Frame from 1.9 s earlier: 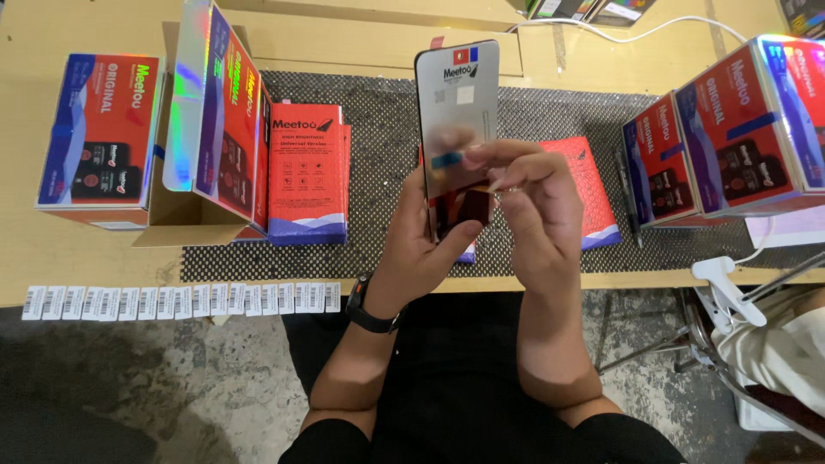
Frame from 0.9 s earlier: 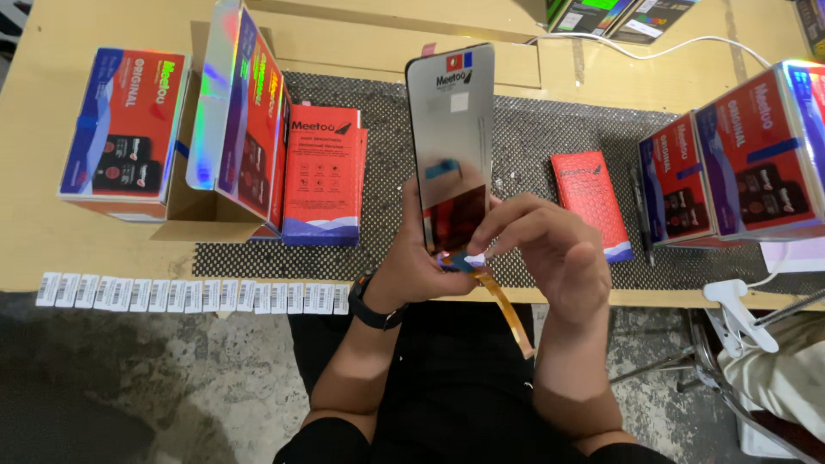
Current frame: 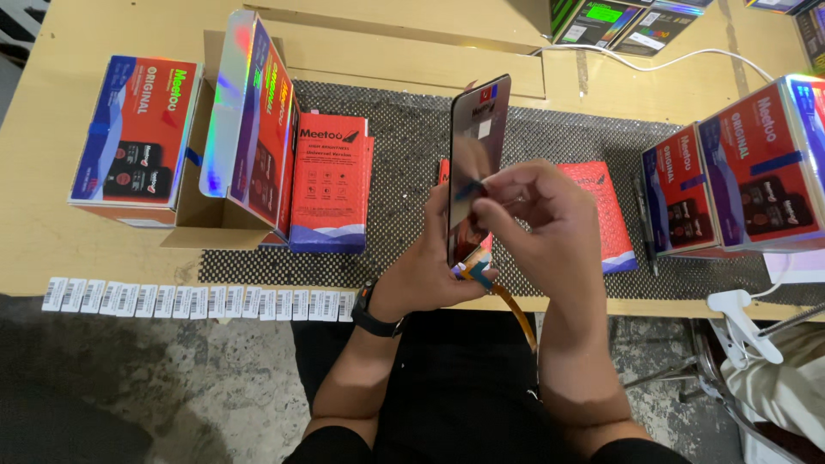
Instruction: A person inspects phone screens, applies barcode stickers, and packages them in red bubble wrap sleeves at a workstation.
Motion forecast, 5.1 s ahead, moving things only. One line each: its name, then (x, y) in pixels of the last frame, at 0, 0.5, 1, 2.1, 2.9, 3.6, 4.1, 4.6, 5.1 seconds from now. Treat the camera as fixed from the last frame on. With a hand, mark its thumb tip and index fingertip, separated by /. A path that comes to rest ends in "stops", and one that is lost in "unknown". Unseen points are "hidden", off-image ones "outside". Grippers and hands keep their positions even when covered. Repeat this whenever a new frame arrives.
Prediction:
phone screen panel: (476, 170) (479, 164) (482, 157) (509, 173) (489, 151) (586, 216) (634, 275) (565, 263) (502, 216)
left hand: (492, 286)/(460, 198) (483, 238)/(468, 170) (491, 225)/(482, 184) (507, 253)/(495, 187) (507, 239)/(461, 147) (548, 308)/(558, 190) (572, 344)/(592, 222) (517, 339)/(518, 223) (479, 290)/(473, 196)
right hand: (474, 208)/(491, 186) (489, 199)/(498, 203) (503, 179)/(509, 183) (521, 174)/(565, 144) (482, 263)/(559, 199) (592, 331)/(575, 309) (760, 248)/(735, 214) (658, 216)/(581, 150) (556, 164)/(552, 135)

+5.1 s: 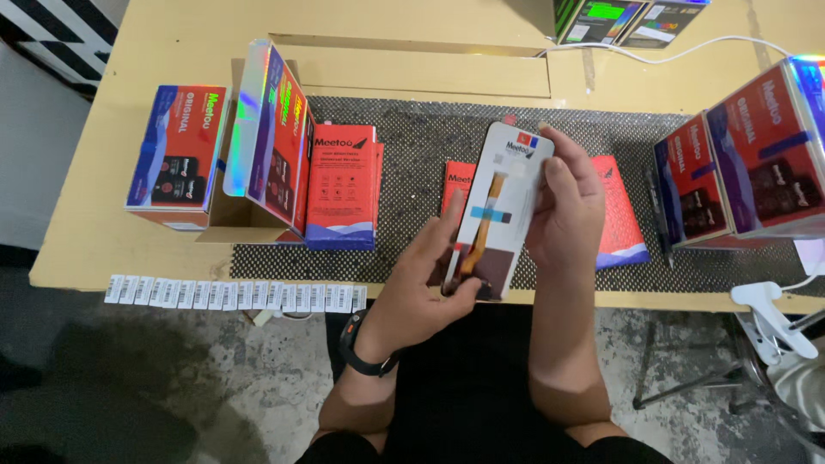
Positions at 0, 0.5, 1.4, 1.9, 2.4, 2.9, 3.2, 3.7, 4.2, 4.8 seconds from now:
phone screen panel: (498, 211) (510, 189) (489, 269) (506, 264) (544, 261) (519, 251) (529, 203) (509, 180) (513, 171) (483, 144)
clear printed protective film: hidden hidden hidden hidden hidden hidden hidden (509, 180) (513, 171) (464, 198)
left hand: (475, 281)/(462, 192) (508, 283)/(518, 243) (498, 265)/(499, 250) (502, 215)/(504, 196) (556, 193)/(565, 159) (503, 211)/(513, 195) (473, 265)/(493, 239) (467, 247)/(462, 249) (471, 240)/(467, 219) (461, 232)/(451, 212)
right hand: (551, 160)/(546, 133) (512, 158)/(511, 122) (489, 219)/(473, 167) (505, 213)/(491, 167) (542, 203)/(535, 144) (528, 202)/(529, 144) (566, 173)/(592, 131) (631, 159)/(589, 115) (608, 147)/(609, 141) (468, 261)/(472, 257)

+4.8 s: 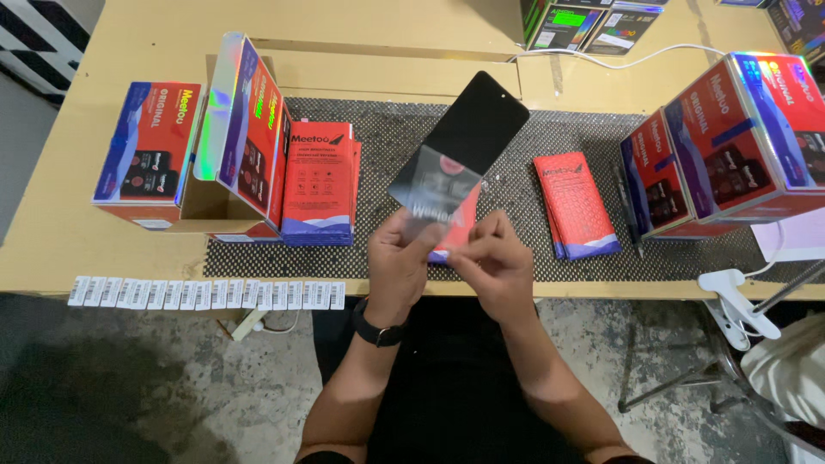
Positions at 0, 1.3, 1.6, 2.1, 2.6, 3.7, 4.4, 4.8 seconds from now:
phone screen panel: (459, 144) (441, 182) (453, 195) (474, 211) (477, 214) (466, 212) stops
clear printed protective film: (441, 193) (462, 238) (466, 255) (478, 271) (476, 269) (466, 262) (464, 231) (466, 220)
left hand: (440, 231)/(430, 212) (387, 241)/(381, 197) (383, 240)/(375, 192) (401, 245)/(388, 199) (400, 241)/(388, 196) (390, 246)/(372, 202) (393, 253)/(385, 213) (394, 249)/(390, 211)
right hand: (446, 255)/(450, 251) (547, 217)/(545, 218) (544, 246)/(541, 245) (558, 269)/(555, 267) (561, 275)/(557, 274) (553, 266)/(550, 266) (558, 244)/(560, 246) (559, 233)/(572, 220)

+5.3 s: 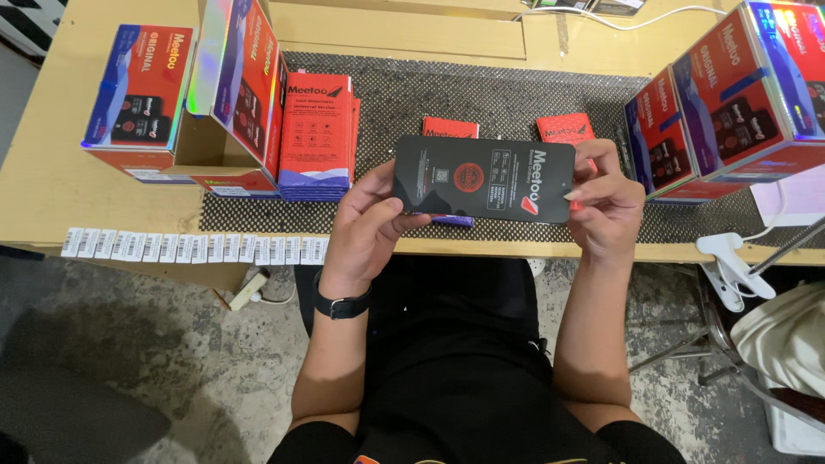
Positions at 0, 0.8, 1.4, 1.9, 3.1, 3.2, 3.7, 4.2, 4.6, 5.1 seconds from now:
phone screen panel: (485, 178) (468, 189) (481, 202) (491, 214) (460, 163) (461, 139) (486, 128) (485, 133) (445, 126) (439, 119)
clear printed protective film: (485, 178) (468, 178) (479, 178) (489, 192) (460, 163) (461, 139) (486, 128) (485, 133) (445, 126) (439, 119)
left hand: (397, 201)/(404, 161) (385, 184)/(388, 176) (404, 193)/(413, 182) (420, 206)/(438, 193) (410, 189)/(410, 167) (413, 187)/(405, 161) (447, 205)/(427, 180) (448, 206)/(428, 183) (443, 200)/(421, 183) (424, 197)/(401, 177)
right hand: (574, 211)/(576, 195) (559, 161)/(557, 165) (573, 159)/(573, 165) (596, 169)/(592, 171) (611, 187)/(610, 181) (567, 205)/(582, 167) (541, 168)/(529, 125) (554, 114)/(543, 93) (510, 122)/(492, 107) (465, 91)/(465, 105)

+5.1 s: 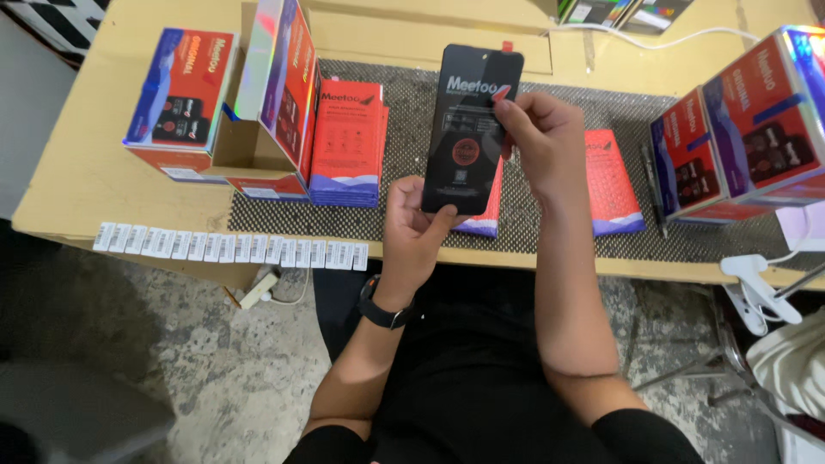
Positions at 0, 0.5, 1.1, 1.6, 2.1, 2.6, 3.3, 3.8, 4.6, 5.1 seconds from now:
phone screen panel: (472, 131) (481, 135) (491, 142) (463, 129) (470, 132) (488, 139) (498, 146) (507, 150) (511, 151) (522, 149)
clear printed protective film: (472, 131) (481, 135) (491, 142) (463, 129) (470, 132) (488, 139) (498, 146) (507, 150) (511, 151) (522, 149)
left hand: (452, 208)/(430, 187) (453, 210)/(435, 191) (452, 214)/(439, 192) (453, 207)/(431, 187) (460, 208)/(440, 190) (471, 214)/(451, 194) (477, 219)/(459, 197) (478, 222)/(460, 198) (481, 221)/(462, 198) (493, 220)/(463, 169)
right hand: (499, 105)/(498, 118) (497, 142)/(505, 140) (493, 146)/(506, 141) (467, 169)/(465, 152) (533, 134)/(477, 138) (540, 127)/(497, 128) (571, 133)/(505, 137) (562, 139)/(528, 137) (540, 136)/(528, 120) (534, 167)/(540, 137)

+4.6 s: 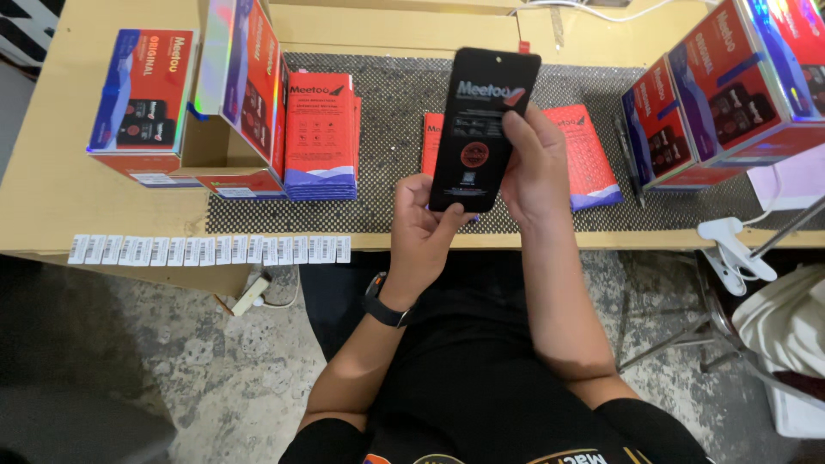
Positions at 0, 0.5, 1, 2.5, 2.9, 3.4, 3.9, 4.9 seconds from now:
phone screen panel: (482, 133) (493, 129) (420, 149) (419, 155) (470, 157) (471, 158) (476, 162) (466, 170)
white barcode sticker: (79, 249) (79, 249) (79, 249) (79, 249) (79, 249) (79, 249) (76, 243) (504, 165)
left hand: (459, 205)/(438, 183) (469, 201)/(434, 153) (411, 188)/(415, 158) (374, 186)/(369, 149) (460, 206)/(463, 170) (462, 206)/(465, 172) (468, 208)/(472, 176) (454, 203)/(456, 166)
right hand: (509, 116)/(497, 101) (508, 147)/(511, 117) (448, 214)/(443, 158) (11, 291)/(55, 245) (23, 283)/(68, 242) (47, 287)/(76, 247) (39, 282)/(64, 242) (514, 153)/(528, 141)

